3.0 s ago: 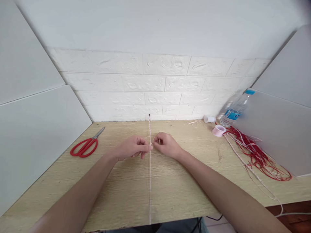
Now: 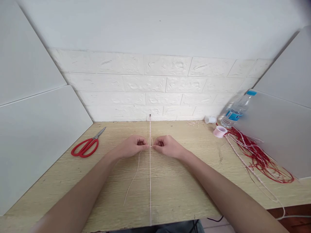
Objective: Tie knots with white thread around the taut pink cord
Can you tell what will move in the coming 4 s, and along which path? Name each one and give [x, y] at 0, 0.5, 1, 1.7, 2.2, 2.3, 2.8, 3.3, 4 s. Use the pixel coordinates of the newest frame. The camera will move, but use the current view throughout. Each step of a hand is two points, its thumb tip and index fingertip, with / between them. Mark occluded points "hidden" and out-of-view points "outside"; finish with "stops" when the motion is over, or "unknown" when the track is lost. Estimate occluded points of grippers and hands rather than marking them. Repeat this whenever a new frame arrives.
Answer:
thin white thread: [150, 146] [150, 147] [150, 146] [150, 143] [150, 141] [150, 141] [150, 139] stops
left hand: [151, 146]/[145, 150] [150, 146]/[144, 150] [145, 146]/[141, 150] [142, 144]/[138, 147] [149, 141]/[146, 146] [148, 140]/[145, 145] [146, 140]/[143, 144] [148, 139]/[144, 144] [143, 139]/[138, 143]
right hand: [157, 147]/[157, 150] [155, 149]/[157, 151] [157, 148]/[160, 151] [159, 145]/[162, 147] [154, 144]/[155, 146] [154, 143]/[157, 146] [156, 142]/[158, 145] [155, 141]/[160, 145] [158, 139]/[162, 144]

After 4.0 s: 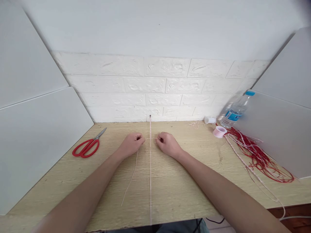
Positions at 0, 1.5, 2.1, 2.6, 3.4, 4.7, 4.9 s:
left hand: [143, 140]/[138, 144] [148, 142]/[151, 141] [149, 144]/[151, 142] [152, 142]/[152, 140] [152, 141]/[152, 142] [149, 139]/[147, 140] [149, 139]/[147, 140]
right hand: [158, 139]/[162, 144] [155, 140]/[156, 143] [158, 138]/[154, 141] [156, 141]/[153, 142] [151, 146]/[154, 147] [161, 138]/[163, 140] [161, 140]/[162, 141]

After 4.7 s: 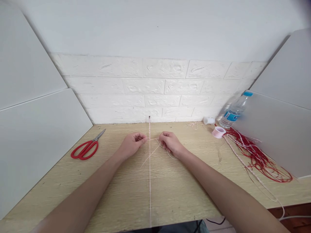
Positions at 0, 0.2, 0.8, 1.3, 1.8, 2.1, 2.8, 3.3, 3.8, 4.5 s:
left hand: [148, 140]/[147, 141] [148, 140]/[147, 141] [147, 144]/[145, 146] [146, 146]/[145, 148] [148, 147]/[147, 149] [148, 147]/[147, 150] [147, 148]/[147, 150] [148, 148]/[148, 150] [148, 148]/[147, 150] [150, 143]/[146, 148]
right hand: [161, 139]/[162, 141] [160, 141]/[162, 142] [160, 142]/[160, 143] [166, 136]/[166, 134] [158, 144]/[156, 144] [157, 143]/[156, 137] [156, 146]/[153, 143] [156, 145]/[155, 146] [155, 146]/[155, 141] [154, 143]/[153, 142]

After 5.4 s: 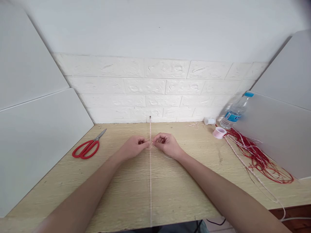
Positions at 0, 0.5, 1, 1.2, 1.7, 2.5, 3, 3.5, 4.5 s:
left hand: [150, 145]/[146, 150] [153, 146]/[149, 147] [153, 145]/[152, 146] [153, 144]/[152, 147] [151, 144]/[150, 146] [147, 140]/[144, 144] [145, 138]/[144, 143] [147, 138]/[146, 143] [140, 135]/[139, 139]
right hand: [153, 144]/[154, 144] [154, 143]/[154, 143] [153, 144]/[154, 143] [153, 143]/[153, 143] [155, 142]/[156, 142] [157, 142]/[157, 140] [157, 142]/[156, 141] [156, 142]/[156, 140] [165, 140]/[163, 133]

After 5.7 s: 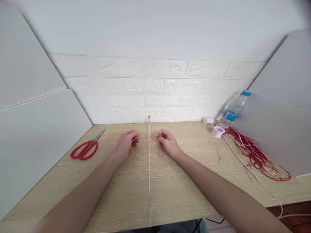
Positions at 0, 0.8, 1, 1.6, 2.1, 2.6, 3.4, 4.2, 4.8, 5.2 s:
thin white thread: [147, 140] [149, 142] [149, 141] [149, 140] [150, 140] [149, 140] [148, 142] [148, 145] [152, 144] [153, 140]
left hand: [140, 133]/[138, 138] [147, 143]/[145, 148] [147, 143]/[144, 148] [145, 143]/[141, 147] [145, 142]/[140, 147] [148, 140]/[144, 147] [150, 139]/[150, 144] [152, 141]/[149, 147] [151, 145]/[151, 145] [151, 145]/[151, 145]
right hand: [159, 140]/[157, 138] [153, 142]/[156, 146] [152, 142]/[158, 146] [154, 141]/[159, 145] [155, 141]/[159, 145] [154, 141]/[158, 146] [156, 143]/[153, 141] [151, 147]/[153, 146] [160, 143]/[160, 143] [162, 139]/[159, 140]

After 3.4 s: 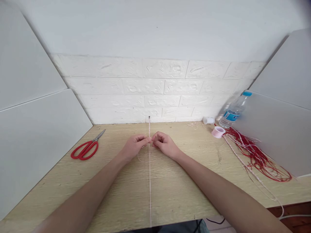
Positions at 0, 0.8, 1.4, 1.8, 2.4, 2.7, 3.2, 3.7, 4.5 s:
thin white thread: [149, 142] [148, 146] [152, 144] [154, 140] [156, 150] [154, 150] [153, 148] stops
left hand: [151, 139]/[151, 144] [152, 141]/[149, 147] [151, 145]/[152, 145] [151, 145]/[151, 146] [151, 145]/[150, 146] [150, 145]/[151, 145] [150, 144]/[151, 144] [150, 144]/[151, 145] [147, 142]/[148, 141]
right hand: [156, 143]/[153, 141] [151, 147]/[154, 146] [160, 143]/[160, 143] [162, 139]/[160, 140] [159, 151]/[150, 144] [159, 147]/[154, 145] [155, 147]/[155, 149] [154, 145]/[157, 149] [154, 145]/[155, 147]

